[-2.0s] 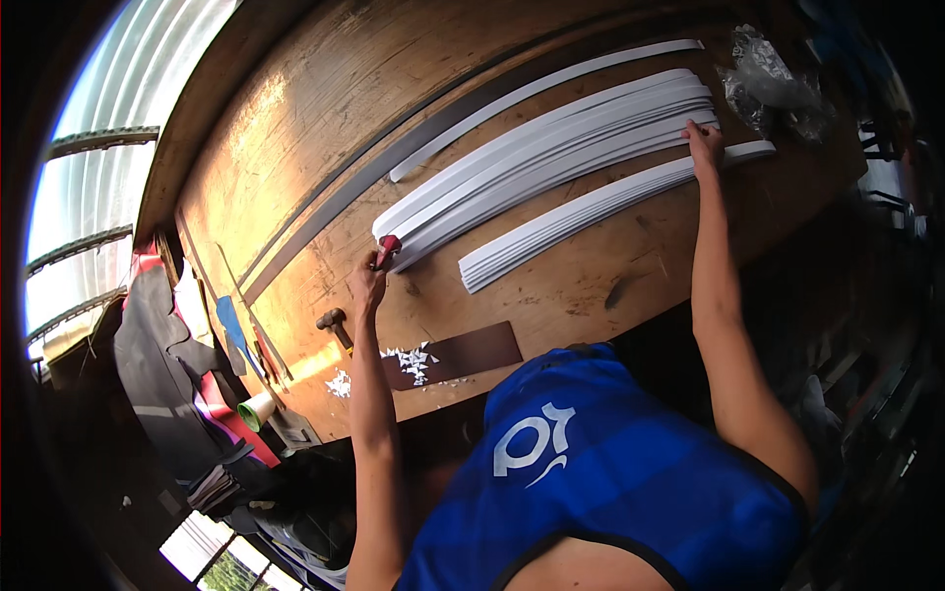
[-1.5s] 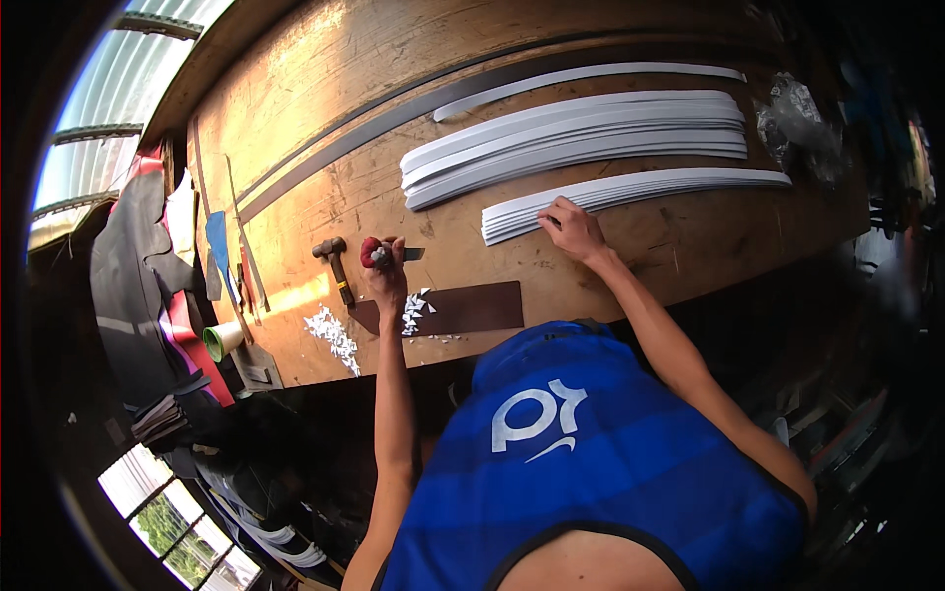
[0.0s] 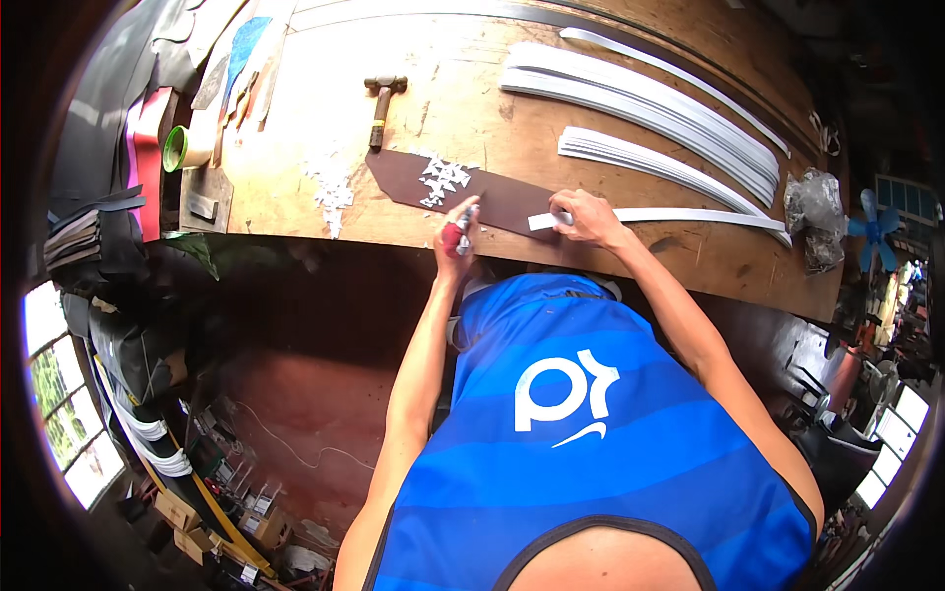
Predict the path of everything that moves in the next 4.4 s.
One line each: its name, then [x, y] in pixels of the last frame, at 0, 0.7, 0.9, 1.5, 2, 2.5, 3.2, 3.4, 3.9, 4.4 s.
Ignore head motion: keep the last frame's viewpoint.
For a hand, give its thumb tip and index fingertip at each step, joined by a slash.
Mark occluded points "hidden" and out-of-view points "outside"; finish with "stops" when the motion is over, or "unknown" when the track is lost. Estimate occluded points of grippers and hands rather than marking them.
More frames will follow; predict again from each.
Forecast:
knife with red wrapped handle: [461, 226] [465, 249] [471, 257] [474, 258] [491, 259] stops
long white strip: [664, 214] [649, 206] [649, 205] [642, 205] stops
small dark template piece: [563, 217] [523, 209] [520, 210] [510, 214] [502, 214] stops
left hand: [476, 213]/[474, 199] [477, 238]/[474, 221] [478, 241]/[474, 222] [484, 242]/[480, 224] [500, 243]/[492, 223] stops
right hand: [559, 227]/[558, 212] [523, 217]/[521, 201] [520, 216]/[511, 197] [524, 218]/[518, 212] [517, 219]/[513, 214] [516, 221]/[512, 217] [532, 219]/[525, 213] [531, 219]/[527, 215] [514, 219]/[513, 216] [514, 219]/[511, 217]

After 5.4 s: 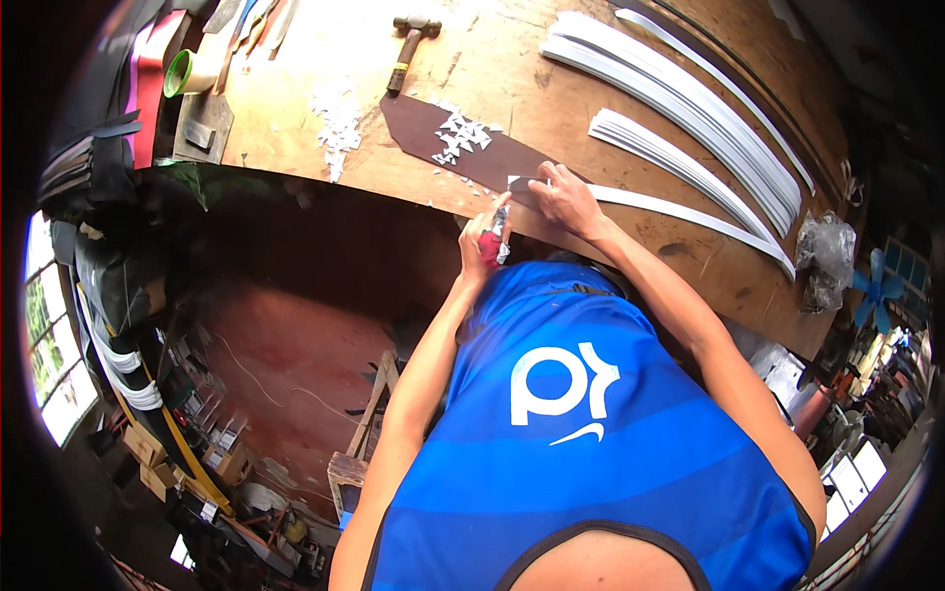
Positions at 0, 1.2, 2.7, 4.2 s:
knife with red wrapped handle: [495, 232] [471, 208] stops
left hand: [508, 218]/[506, 194] [489, 209]/[504, 189] [496, 198]/[511, 185] [489, 207]/[508, 189]
right hand: [540, 195]/[537, 189] [526, 190]/[540, 182] stops

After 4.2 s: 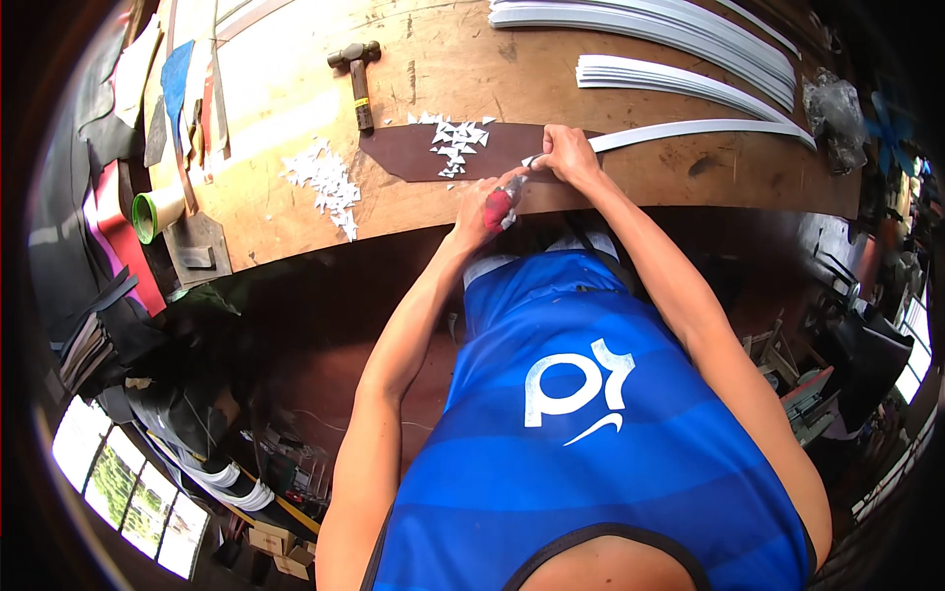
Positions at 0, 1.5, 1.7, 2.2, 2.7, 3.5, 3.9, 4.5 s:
knife with red wrapped handle: [502, 201] [516, 221] [535, 222] [559, 217] [554, 217] [566, 220] [530, 217] [530, 169]
small dark template piece: [534, 163] [527, 160] [523, 165] [526, 165] [525, 165] [528, 171] [525, 162] [603, 127]
left hand: [512, 196]/[523, 173] [524, 201]/[513, 186] [537, 200]/[524, 189] [550, 194]/[530, 186] [547, 193]/[529, 184] [554, 197]/[539, 189] [541, 199]/[524, 187] [522, 171]/[523, 152]
right hand: [536, 168]/[552, 152] [530, 165]/[534, 151] [527, 166]/[524, 155] [526, 164]/[522, 158] [526, 165]/[525, 157] [531, 168]/[528, 161] [529, 164]/[527, 153] [591, 134]/[591, 122]

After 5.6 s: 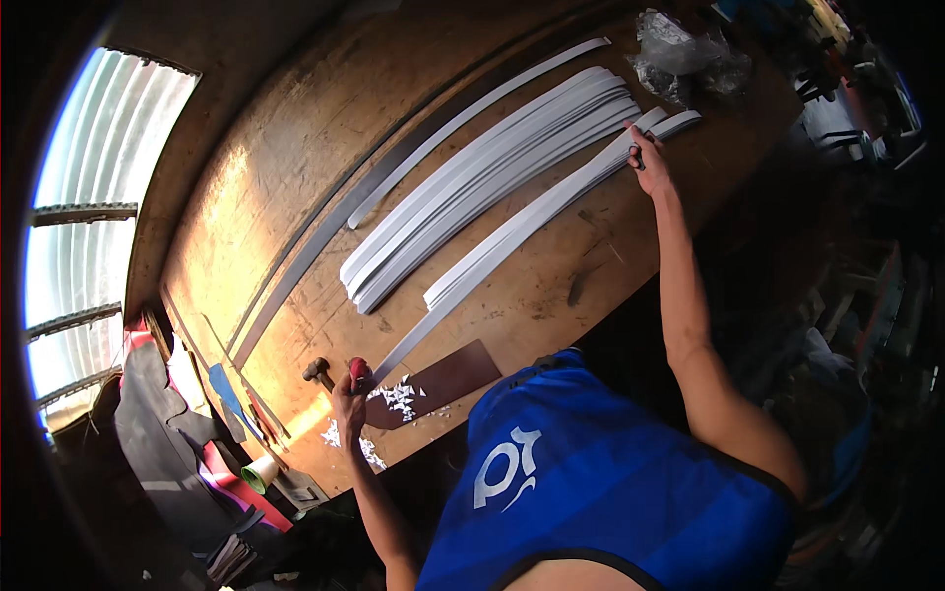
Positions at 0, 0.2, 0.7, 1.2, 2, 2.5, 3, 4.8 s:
knife with red wrapped handle: [357, 374] [346, 329] [358, 293] [362, 361] [454, 414] [436, 410] [466, 413] [448, 425]
long white strip: [505, 245] [485, 199] [490, 194] hidden hidden hidden hidden hidden
long white strip: hidden hidden hidden hidden [530, 271] [532, 276] [530, 273] [503, 299]
small dark template piece: [635, 154] hidden hidden hidden [472, 345] [476, 343] [476, 341] [448, 375]
left hand: [369, 380]/[365, 376] [358, 336]/[353, 331] [367, 304]/[358, 300] [374, 351]/[372, 351] [455, 400]/[448, 391] [442, 395]/[434, 386] [462, 400]/[453, 391] [445, 408]/[432, 402]
right hand: [628, 128]/[622, 125] [621, 99]/[623, 98] [621, 115]/[625, 122] [462, 266]/[460, 258] [474, 350]/[467, 342] [478, 352]/[472, 343] [477, 350]/[471, 341] [457, 374]/[445, 371]

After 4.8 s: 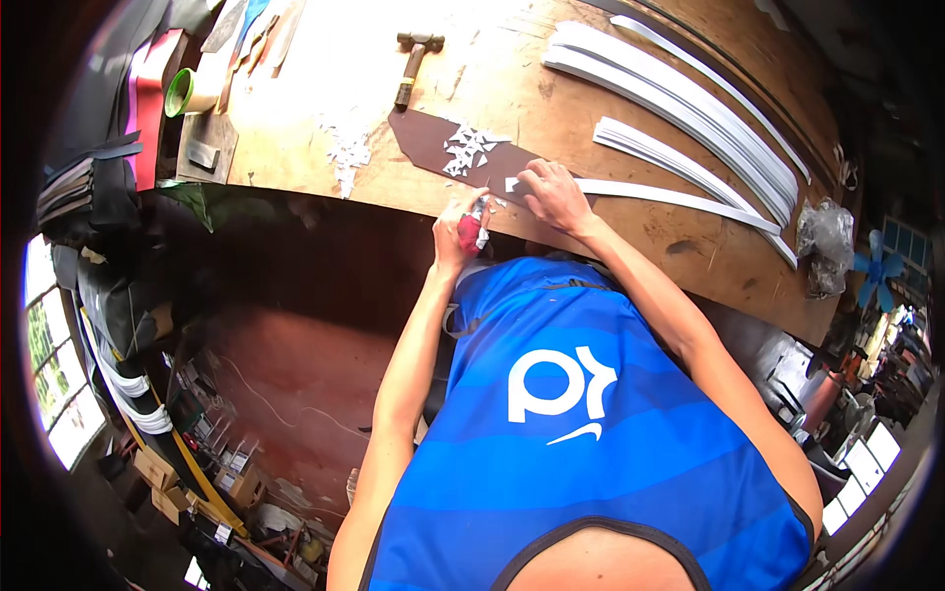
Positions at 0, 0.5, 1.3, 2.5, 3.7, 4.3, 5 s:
knife with red wrapped handle: [474, 223] [490, 228] [493, 230] [497, 231] [472, 212] [470, 203] [481, 201]
left hand: [493, 207]/[489, 188] [502, 207]/[495, 191] [504, 208]/[496, 193] [507, 211]/[502, 195] [492, 208]/[498, 183] [488, 204]/[502, 184] [490, 207]/[509, 179]

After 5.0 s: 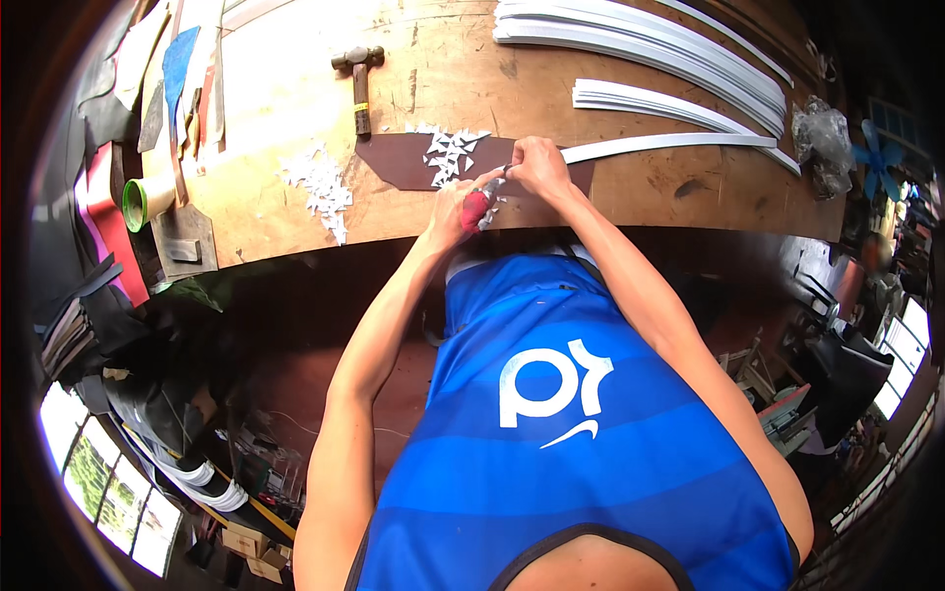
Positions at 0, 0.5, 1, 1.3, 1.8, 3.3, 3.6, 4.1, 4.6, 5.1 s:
knife with red wrapped handle: [480, 201] [475, 210] [480, 201] [474, 208] [441, 189] [519, 227] [533, 226] stops
left hand: [491, 204]/[501, 171] [491, 203]/[496, 182] [492, 201]/[500, 180] [487, 206]/[495, 183] [462, 178]/[462, 160] [512, 201]/[496, 192] [530, 208]/[511, 197] [522, 201]/[503, 190] [521, 194]/[500, 183] [528, 199]/[507, 187]
right hand: [513, 175]/[519, 166] [513, 172]/[523, 164] [516, 172]/[526, 164] [515, 172]/[525, 162] [512, 169]/[524, 161] [508, 176]/[499, 171] [509, 175]/[502, 170] [515, 168]/[505, 163] stops

